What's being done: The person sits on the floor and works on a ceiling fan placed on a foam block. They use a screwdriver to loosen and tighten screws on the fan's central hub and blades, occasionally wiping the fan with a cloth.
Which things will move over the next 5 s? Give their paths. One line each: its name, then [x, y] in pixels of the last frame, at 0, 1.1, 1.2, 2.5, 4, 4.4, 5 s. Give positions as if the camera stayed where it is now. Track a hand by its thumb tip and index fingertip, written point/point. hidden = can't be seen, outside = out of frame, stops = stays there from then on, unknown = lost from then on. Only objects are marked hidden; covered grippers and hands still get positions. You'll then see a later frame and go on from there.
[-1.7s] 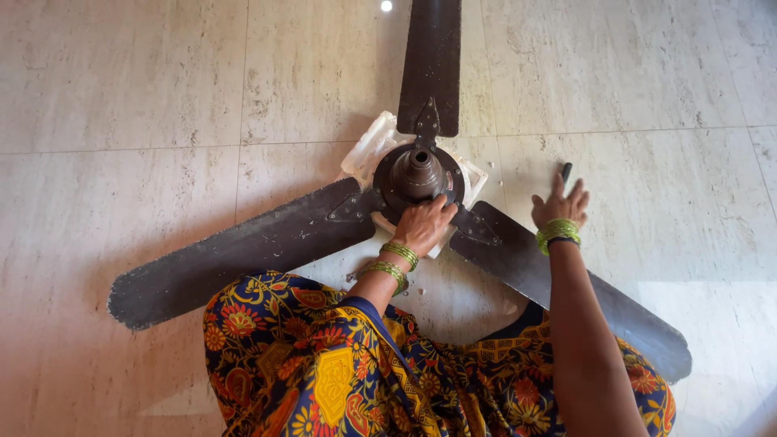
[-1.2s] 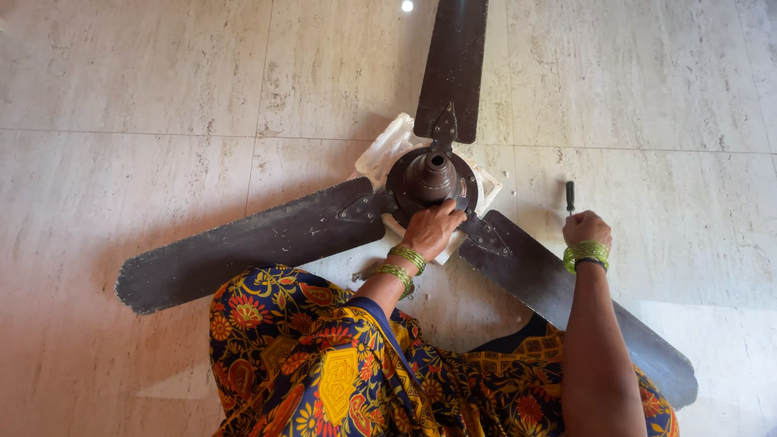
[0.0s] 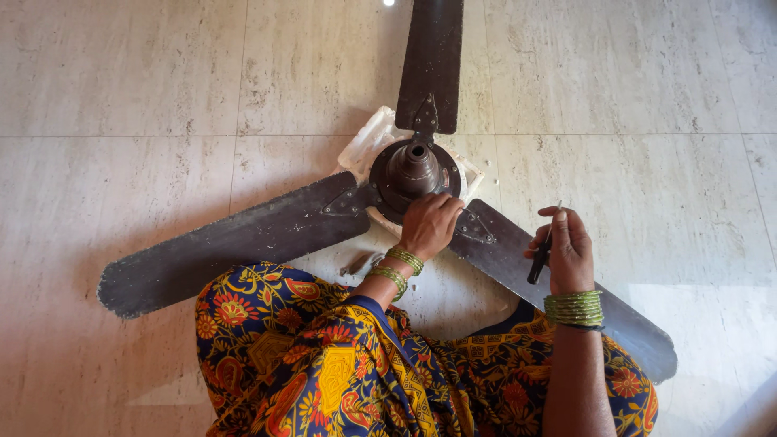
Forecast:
black-handled screwdriver: [543, 252] [548, 251] [547, 252] [437, 254] [431, 270] stops
left hand: [461, 211]/[459, 205] [471, 182]/[468, 181] [471, 183]/[468, 182] [412, 268]/[418, 263] [405, 247]/[427, 261] stops
right hand: [560, 214]/[540, 216] [556, 213]/[534, 212] [556, 213]/[534, 212] [440, 260]/[442, 244] [472, 182]/[469, 184] [483, 186]/[471, 172] [461, 171]/[469, 185]

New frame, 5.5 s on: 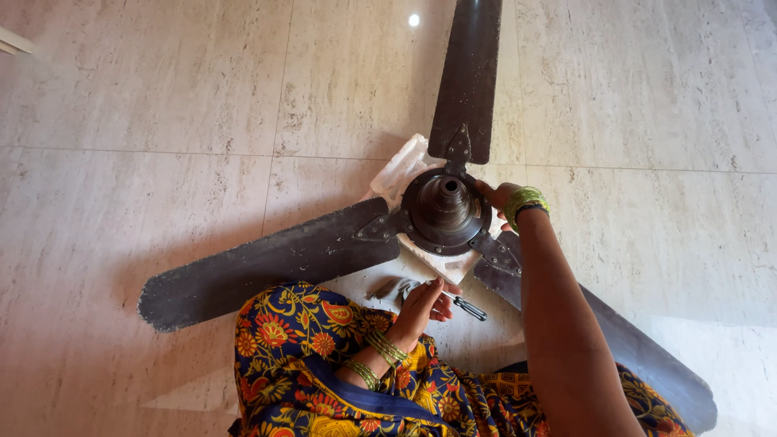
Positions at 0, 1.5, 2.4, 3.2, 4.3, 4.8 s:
black-handled screwdriver: [465, 306] [515, 245] [510, 234] [502, 233] [514, 238] [508, 237]
left hand: [438, 279]/[458, 294] [437, 276]/[457, 283] [428, 270]/[439, 267] stops
right hand: [478, 180]/[495, 208] [527, 251]/[524, 242] [525, 240]/[519, 230] [520, 239]/[509, 235] [520, 235]/[529, 243] [512, 234]/[523, 245]

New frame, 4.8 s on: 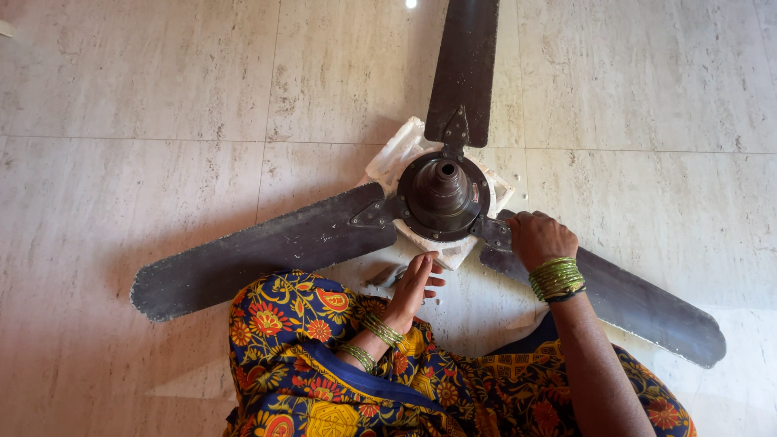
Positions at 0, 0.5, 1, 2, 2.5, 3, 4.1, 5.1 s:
right hand: [509, 219]/[520, 230] [514, 222]/[507, 219] [522, 221]/[521, 214] [514, 222]/[515, 220] [518, 223]/[511, 218] [509, 222]/[503, 220] [513, 218]/[513, 215] [515, 224]/[511, 220]

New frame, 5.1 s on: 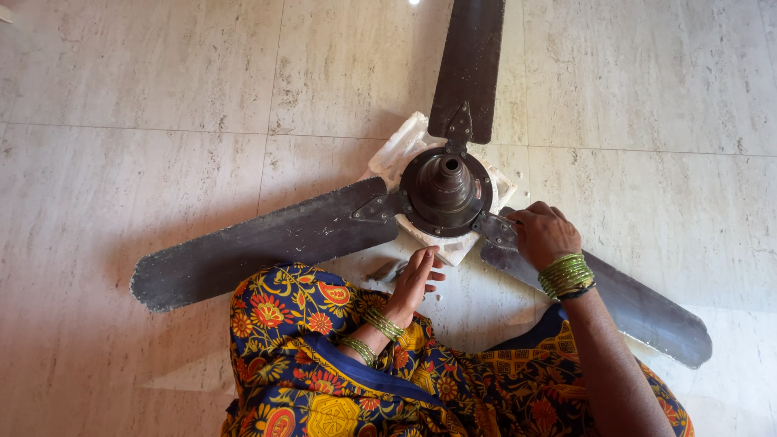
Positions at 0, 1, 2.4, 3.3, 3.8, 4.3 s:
left hand: [427, 252]/[439, 249] [449, 256]/[436, 228] [449, 225]/[414, 181] stops
right hand: [516, 225]/[512, 220] [521, 224]/[514, 218] [510, 215]/[529, 188] [515, 207]/[533, 189] [503, 211]/[512, 192] [515, 200]/[513, 185]

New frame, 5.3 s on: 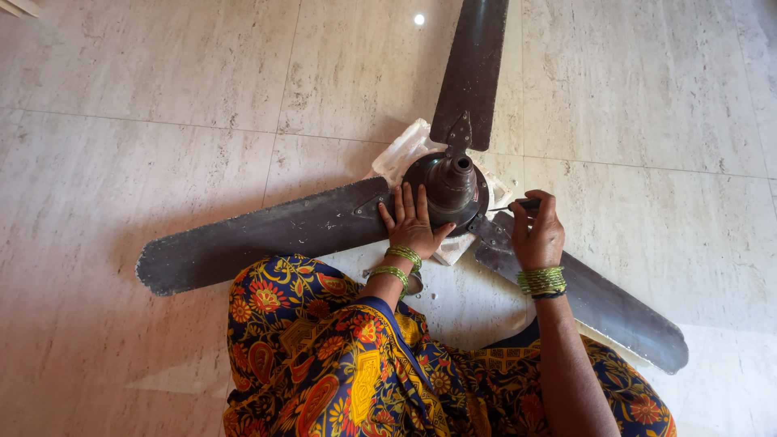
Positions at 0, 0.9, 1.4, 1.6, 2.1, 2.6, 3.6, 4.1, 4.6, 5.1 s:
black-handled screwdriver: [516, 206] [508, 206] [508, 206] [508, 206] [507, 206] [504, 208] [502, 202] stops
right hand: [516, 203]/[529, 195] [507, 206]/[520, 196] [507, 205]/[521, 195] [506, 205]/[520, 195] [507, 204]/[521, 195] [508, 210]/[516, 199] [506, 203]/[512, 180] [515, 199]/[512, 184] stops

